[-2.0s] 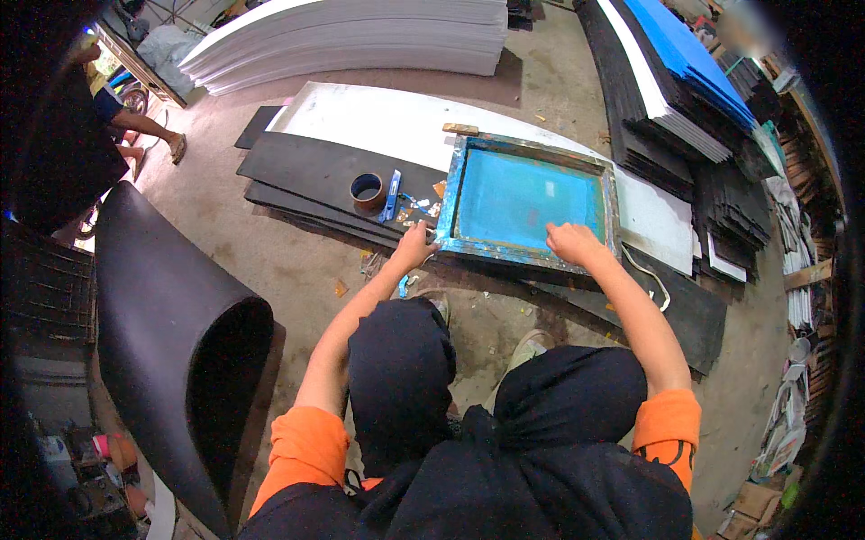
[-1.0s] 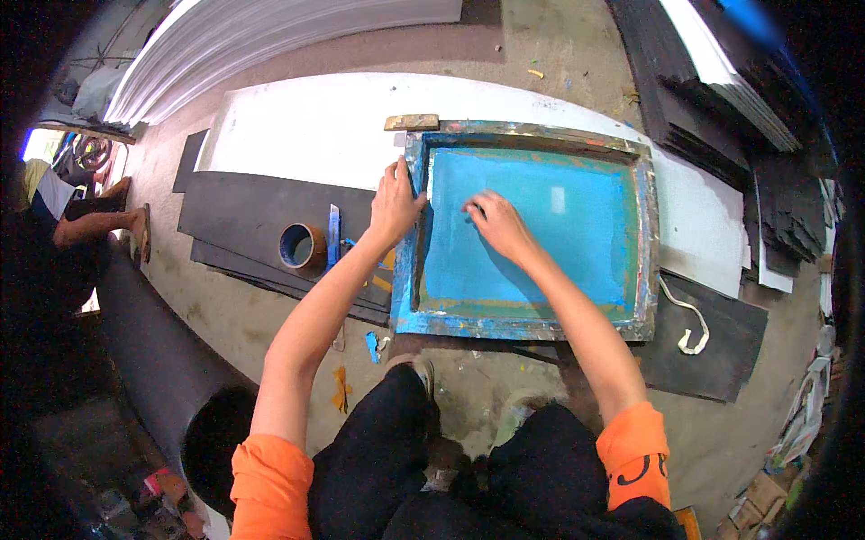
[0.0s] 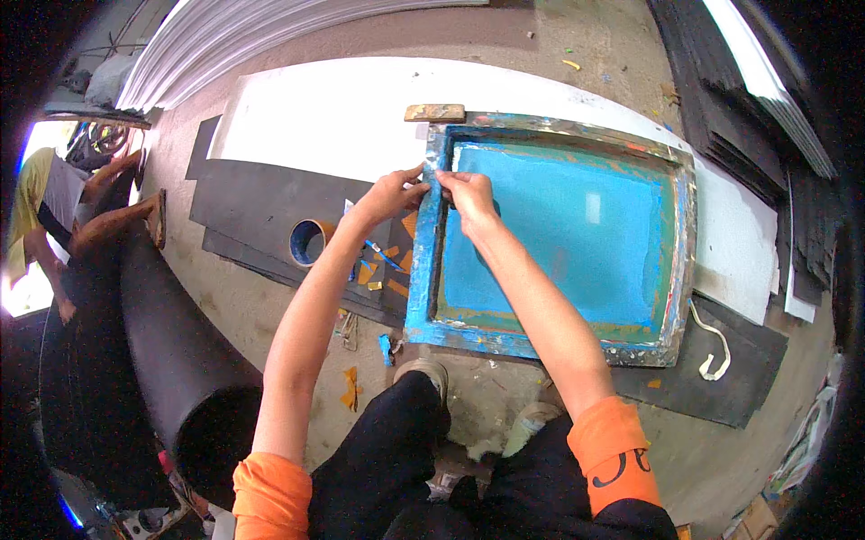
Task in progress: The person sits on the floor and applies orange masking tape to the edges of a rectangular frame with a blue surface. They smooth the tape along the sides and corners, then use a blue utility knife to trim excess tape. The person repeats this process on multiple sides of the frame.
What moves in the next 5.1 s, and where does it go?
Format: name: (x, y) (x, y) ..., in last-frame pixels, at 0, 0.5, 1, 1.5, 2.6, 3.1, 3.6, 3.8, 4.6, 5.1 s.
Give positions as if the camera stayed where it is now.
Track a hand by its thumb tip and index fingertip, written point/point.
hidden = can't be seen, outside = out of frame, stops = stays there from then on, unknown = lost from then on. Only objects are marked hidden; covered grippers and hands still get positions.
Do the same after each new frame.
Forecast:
left hand: (429, 187)/(425, 165) (434, 188)/(432, 164) (433, 187)/(432, 164) (435, 186)/(431, 164) (433, 188)/(428, 164) (433, 187)/(431, 164) (439, 185)/(435, 162) (428, 191)/(426, 172) (420, 218)/(415, 198) (430, 196)/(419, 183)
right hand: (434, 174)/(436, 179) (434, 173)/(441, 179) (443, 173)/(446, 177) (449, 172)/(447, 176) (446, 171)/(447, 174) (447, 171)/(454, 175) (462, 167)/(470, 176) (474, 182)/(480, 186) (453, 181)/(455, 176) (439, 177)/(441, 180)

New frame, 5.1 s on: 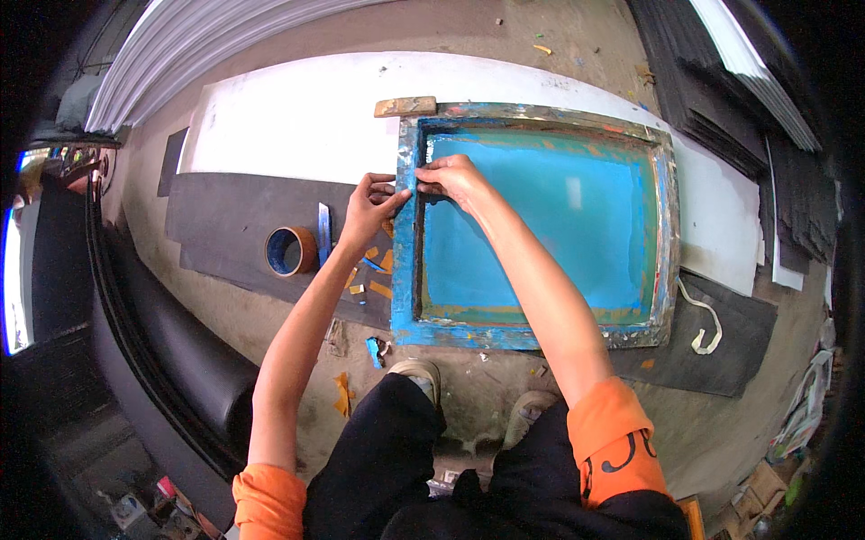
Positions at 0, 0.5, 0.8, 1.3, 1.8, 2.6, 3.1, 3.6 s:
roll of orange tape: (289, 251) (289, 251) (289, 251) (289, 251) (289, 251) (283, 248) (319, 276) outside
left hand: (407, 193)/(394, 181) (405, 195)/(390, 185) (404, 194)/(388, 181) (407, 192)/(393, 179) (412, 192)/(395, 182) (325, 240)/(315, 231) (294, 272)/(303, 266) outside/(287, 534)
right hand: (414, 172)/(416, 175) (401, 177)/(410, 182) (403, 176)/(410, 179) (418, 171)/(420, 175) (413, 168)/(425, 175) (372, 235)/(380, 228) (386, 277)/(364, 231) outside

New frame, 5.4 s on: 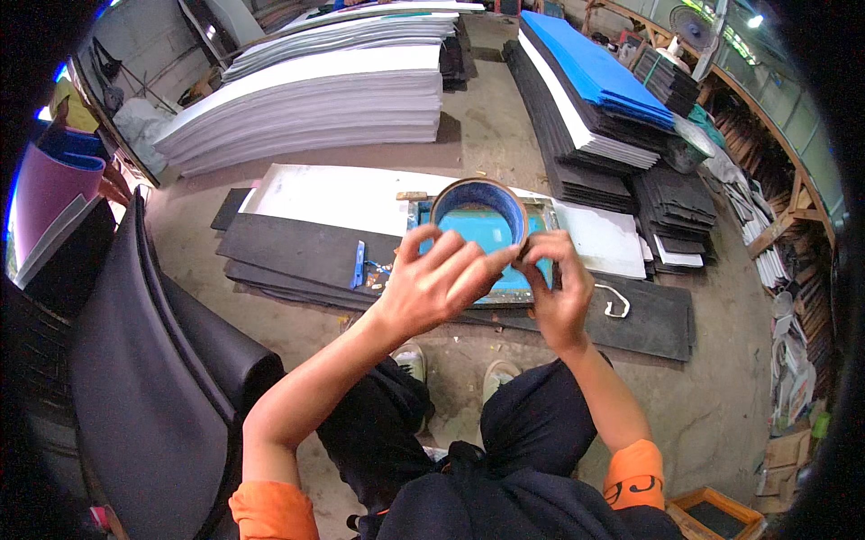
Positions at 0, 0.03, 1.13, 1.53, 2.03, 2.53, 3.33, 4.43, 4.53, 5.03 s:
roll of orange tape: (478, 223) (484, 234) (446, 253) (401, 271) (396, 281) (397, 286) (356, 294) (351, 303) (351, 295) (345, 284)
long strip of orange tape: hidden hidden (509, 242) (497, 266) (498, 280) (494, 288) (471, 299) (455, 291) (455, 288) (470, 290)
left hand: (487, 283)/(497, 250) (488, 285)/(492, 249) (452, 261)/(422, 255) (411, 266)/(392, 268) (404, 270)/(387, 273) (406, 276)/(386, 280) (365, 283)/(353, 288) (363, 291)/(352, 295) (365, 285)/(353, 289) (357, 270)/(342, 278)
right hand: (515, 262)/(529, 256) (521, 254)/(534, 248) (557, 240)/(556, 241) (581, 272)/(584, 270) (573, 287)/(589, 275) (564, 297)/(580, 290) (569, 305)/(594, 302) (441, 305)/(438, 282) (479, 289)/(479, 273) (549, 297)/(554, 297)

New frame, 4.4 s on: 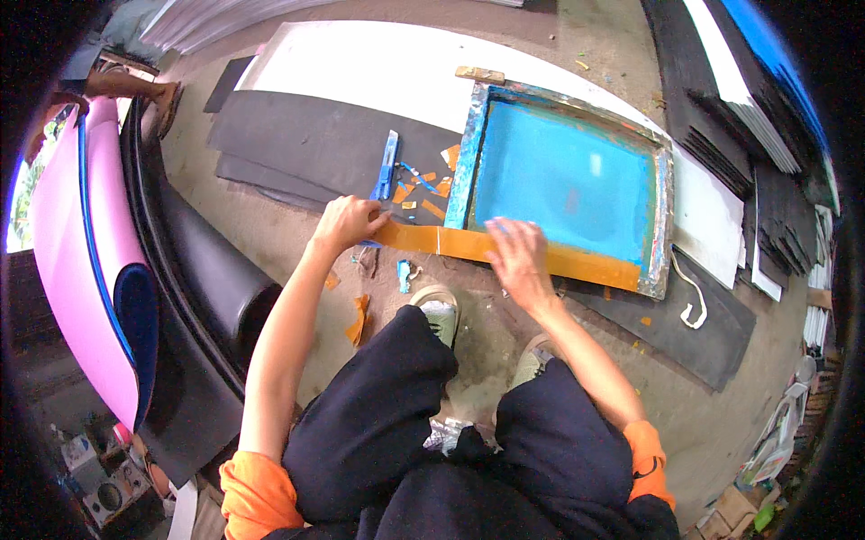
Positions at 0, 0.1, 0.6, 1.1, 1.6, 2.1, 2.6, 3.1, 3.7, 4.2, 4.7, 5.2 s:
roll of orange tape: (366, 229) (367, 222) (364, 215) (382, 221) (382, 222) (394, 225) (405, 233) (420, 248) (427, 273) stops
blue utility knife: (387, 165) (387, 165) (387, 165) (387, 165) (387, 165) (387, 165) (387, 165) (387, 165) (387, 165) (387, 165) (387, 165) (433, 170)
long strip of orange tape: (520, 252) (523, 254) (542, 257) (564, 267) (561, 261) (549, 259) (541, 259) (551, 261) stops
left hand: (386, 215)/(370, 216) (387, 210)/(371, 212) (375, 195)/(352, 203) (379, 197)/(356, 208) (379, 199)/(357, 211) (402, 208)/(384, 212) (421, 221)/(403, 217) (463, 239)/(435, 230) (461, 212)/(435, 187) (365, 212)/(354, 206) (376, 180)/(373, 171) (418, 178)/(410, 160)
right hand: (494, 257)/(497, 225) (552, 247)/(558, 225) (628, 270)/(632, 270) (653, 282)/(663, 280) (646, 279)/(662, 284) (648, 282)/(665, 286) (650, 281)/(659, 285) (649, 283)/(655, 285) (649, 227)/(661, 225) (500, 212)/(519, 206) (418, 173)/(420, 165) (441, 168)/(452, 164)

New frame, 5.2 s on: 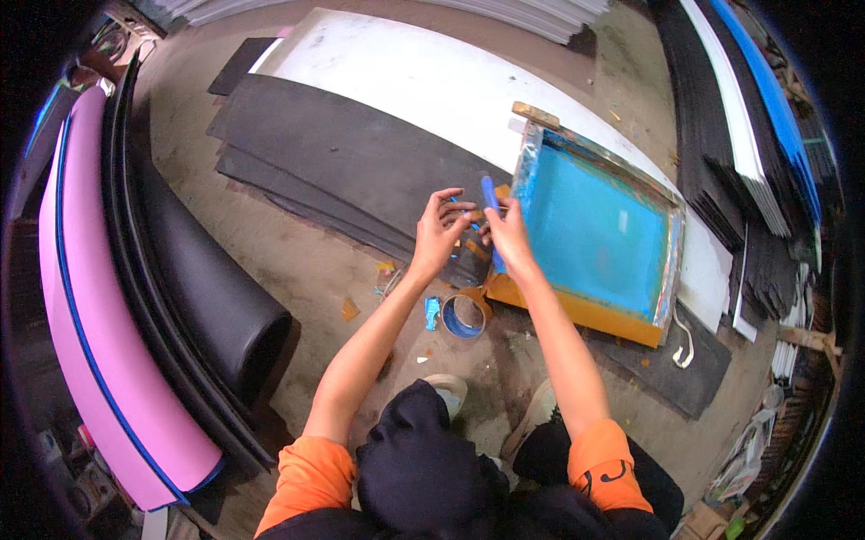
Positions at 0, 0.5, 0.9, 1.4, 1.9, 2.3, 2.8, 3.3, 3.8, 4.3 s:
roll of orange tape: (465, 315) (465, 315) (465, 315) (465, 315) (452, 303) (455, 297) (412, 227) (432, 209) stops
blue utility knife: (492, 213) (508, 324) (504, 323) (522, 331) (530, 286) (529, 283) (520, 268) (456, 229) hidden hidden
left hand: (469, 216)/(461, 194) (501, 273)/(490, 255) (498, 276)/(487, 257) (490, 275)/(475, 258) (468, 321)/(463, 302) (448, 272)/(440, 253) (411, 240)/(401, 215) (443, 237)/(439, 225) (514, 263)/(520, 240) (531, 274)/(532, 253)
right hand: (489, 208)/(497, 204) (503, 307)/(510, 309) (498, 302)/(506, 305) (511, 313)/(520, 316) (503, 280)/(523, 275) (503, 275)/(523, 272) (494, 258)/(513, 250) (456, 234)/(468, 219) (610, 281)/(613, 261) (659, 312)/(662, 299)

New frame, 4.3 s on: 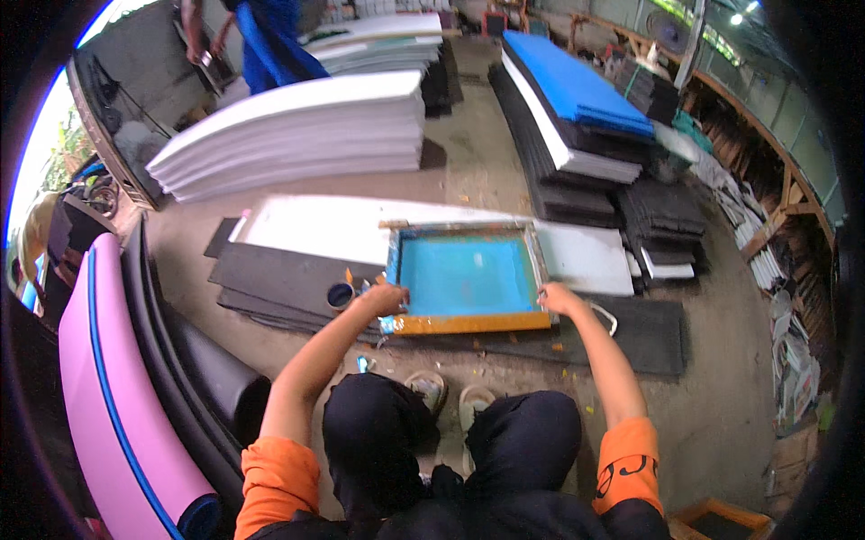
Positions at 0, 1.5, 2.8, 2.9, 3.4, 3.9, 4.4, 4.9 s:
long strip of orange tape: (472, 323) (478, 298) (472, 324) stops
left hand: (410, 313)/(409, 302) (393, 302)/(390, 291) (398, 325)/(397, 324) stops
right hand: (539, 303)/(541, 294) (565, 296)/(565, 292) (545, 317)/(548, 314) (545, 317)/(548, 314) (545, 319)/(546, 315) (546, 321)/(546, 315) (544, 321)/(546, 314) (545, 317)/(542, 307)

